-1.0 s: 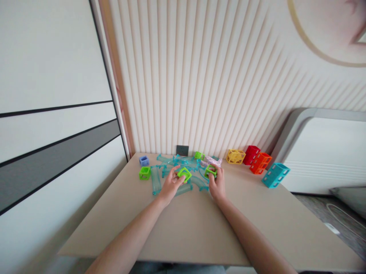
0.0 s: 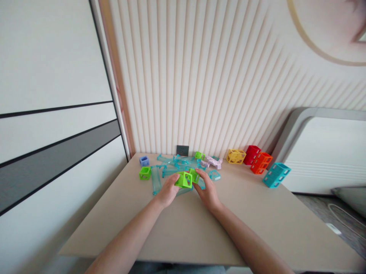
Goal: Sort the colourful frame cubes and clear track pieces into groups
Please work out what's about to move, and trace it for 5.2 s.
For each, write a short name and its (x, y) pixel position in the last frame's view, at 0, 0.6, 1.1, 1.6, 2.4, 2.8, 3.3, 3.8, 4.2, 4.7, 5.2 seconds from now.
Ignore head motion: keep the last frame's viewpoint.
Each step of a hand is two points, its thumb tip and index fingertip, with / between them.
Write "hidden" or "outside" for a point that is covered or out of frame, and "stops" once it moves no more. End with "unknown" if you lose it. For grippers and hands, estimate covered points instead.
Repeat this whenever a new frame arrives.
green frame cube: (185, 180) (190, 186) (192, 182) (196, 180) (195, 180) (195, 181) (195, 182) (195, 183) (195, 184) (198, 182) (198, 185)
green frame cube: (194, 176) (188, 176) (187, 174) (181, 172) (184, 177) (183, 180) (183, 182) (183, 182) (183, 182) (186, 185) (186, 187)
left hand: (179, 174)/(188, 175) (186, 180)/(193, 182) (181, 175)/(190, 176) (181, 173)/(182, 171) (188, 181)/(181, 168) (192, 188)/(184, 171) (192, 189)/(184, 176) (191, 188)/(185, 175) (191, 188)/(184, 175) (193, 192)/(188, 172) (193, 194)/(191, 180)
right hand: (194, 182)/(195, 171) (195, 188)/(190, 175) (192, 189)/(193, 175) (196, 186)/(198, 174) (192, 186)/(194, 171) (193, 188)/(194, 171) (193, 189)/(193, 172) (193, 189)/(193, 173) (193, 190)/(192, 175) (197, 181)/(194, 175) (198, 182)/(193, 181)

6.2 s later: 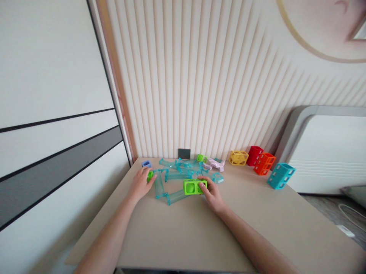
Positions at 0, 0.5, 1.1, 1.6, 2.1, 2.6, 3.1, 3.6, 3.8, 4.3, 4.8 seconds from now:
green frame cube: (201, 186) (199, 188) (199, 189) (201, 185) (210, 179) (206, 182) (205, 183) (207, 181) (207, 182) (207, 182) (205, 183)
green frame cube: (190, 188) (188, 190) (189, 191) (190, 186) (199, 175) (195, 180) stops
green frame cube: (150, 176) (149, 178) (148, 177) (160, 178) (184, 185) (188, 194) (189, 194) stops
left hand: (154, 175)/(153, 169) (151, 179)/(155, 173) (149, 179)/(150, 171) (161, 173)/(164, 169) (193, 187)/(183, 171) (197, 196)/(184, 170) (194, 189)/(183, 170) (191, 185)/(192, 179) stops
right hand: (201, 183)/(198, 180) (198, 186)/(196, 182) (198, 186)/(195, 182) (201, 183)/(198, 179) (210, 176)/(208, 174) (205, 181)/(204, 177) (204, 181)/(202, 177) (207, 178)/(205, 175) (207, 178)/(205, 176) (206, 179)/(205, 176) (205, 182)/(203, 178)

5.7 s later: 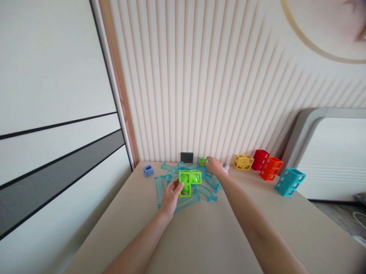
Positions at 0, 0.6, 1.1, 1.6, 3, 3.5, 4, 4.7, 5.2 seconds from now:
green frame cube: (196, 177) (196, 178) (197, 179) (196, 177) (193, 177) (197, 182) (201, 179) (198, 180) (203, 185)
green frame cube: (203, 162) (206, 157) (204, 158) (211, 154) (193, 190) (196, 196) (199, 192) (198, 194) (201, 201)
left hand: (183, 183)/(183, 180) (185, 182)/(185, 179) (185, 182)/(184, 180) (184, 181)/(184, 179) (188, 188)/(181, 175) (191, 191)/(185, 176) (192, 194)/(178, 172) (194, 198)/(181, 175) (197, 205)/(184, 176)
right hand: (204, 162)/(207, 159) (205, 161)/(206, 159) (207, 162)/(204, 160) (209, 157)/(210, 155) (192, 195)/(195, 195) (199, 189)/(203, 174) (203, 184)/(207, 172) (207, 184)/(204, 174) (212, 185)/(199, 175)

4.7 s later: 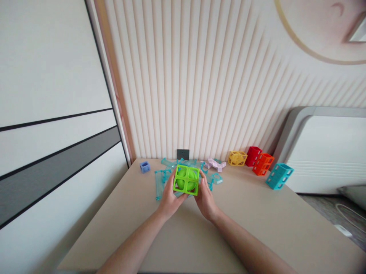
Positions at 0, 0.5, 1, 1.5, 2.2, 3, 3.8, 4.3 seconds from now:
green frame cube: (193, 174) (197, 179) (198, 180) (199, 179) (196, 176) (191, 176) stops
green frame cube: (192, 187) (195, 193) (196, 193) (197, 193) (195, 189) (189, 189) stops
left hand: (188, 191)/(176, 170) (192, 198)/(180, 171) (193, 198)/(183, 172) (193, 197)/(184, 173) (191, 194)/(179, 172) (184, 184)/(178, 174) (182, 184)/(179, 176) (185, 186)/(178, 175)
right hand: (202, 178)/(199, 169) (206, 179)/(194, 170) (208, 180)/(188, 178) (210, 181)/(189, 178) (204, 177)/(194, 173) (194, 184)/(190, 175) (192, 186)/(188, 182) (190, 186)/(189, 182)

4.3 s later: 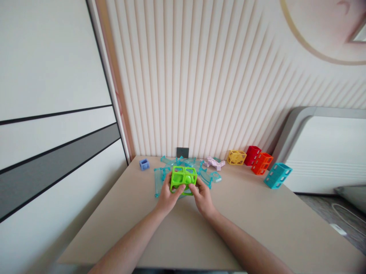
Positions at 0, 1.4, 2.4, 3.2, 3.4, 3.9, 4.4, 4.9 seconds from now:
green frame cube: (190, 175) (185, 171) (195, 168) (237, 155) (245, 160) (247, 161) stops
green frame cube: (178, 174) (174, 172) (185, 177) (227, 157) (236, 159) (238, 161) stops
green frame cube: (177, 186) (175, 182) (183, 184) (229, 164) (237, 166) (240, 167) stops
green frame cube: (189, 188) (186, 181) (195, 176) (238, 161) (246, 165) (249, 166) stops
left hand: (184, 183)/(178, 173) (183, 180)/(176, 172) (183, 187)/(179, 175) (182, 185)/(185, 183) (182, 185)/(186, 185) stops
right hand: (189, 184)/(188, 180) (192, 181)/(195, 169) (184, 188)/(198, 168) (224, 164)/(238, 160) (233, 166)/(247, 166) (235, 167)/(251, 167) (236, 167)/(255, 167) (235, 168)/(255, 164)

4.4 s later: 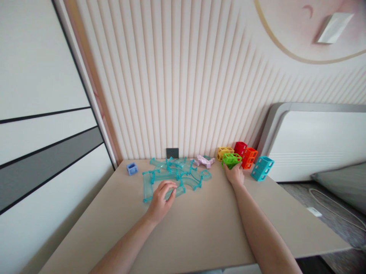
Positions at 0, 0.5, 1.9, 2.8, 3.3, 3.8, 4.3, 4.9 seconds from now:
short clear teal track piece: (205, 175) (205, 175) (208, 174) (180, 189) (181, 191) (180, 189) stops
short clear teal track piece: (206, 158) (206, 158) (206, 158) (206, 158) (206, 158) (207, 158) (207, 157) (197, 176)
left hand: (174, 189)/(177, 189) (174, 190)/(177, 188) (175, 193)/(178, 191) (179, 195)/(179, 180) (180, 196)/(179, 181) (181, 196)/(179, 182) (180, 196)/(180, 183) (180, 196)/(177, 178)
right hand: (225, 164)/(242, 162) (224, 165)/(242, 159) (206, 173)/(205, 169) (183, 194)/(178, 178) (194, 166)/(190, 162) (204, 159)/(206, 156) (206, 157)/(205, 158) (193, 177)/(192, 170)

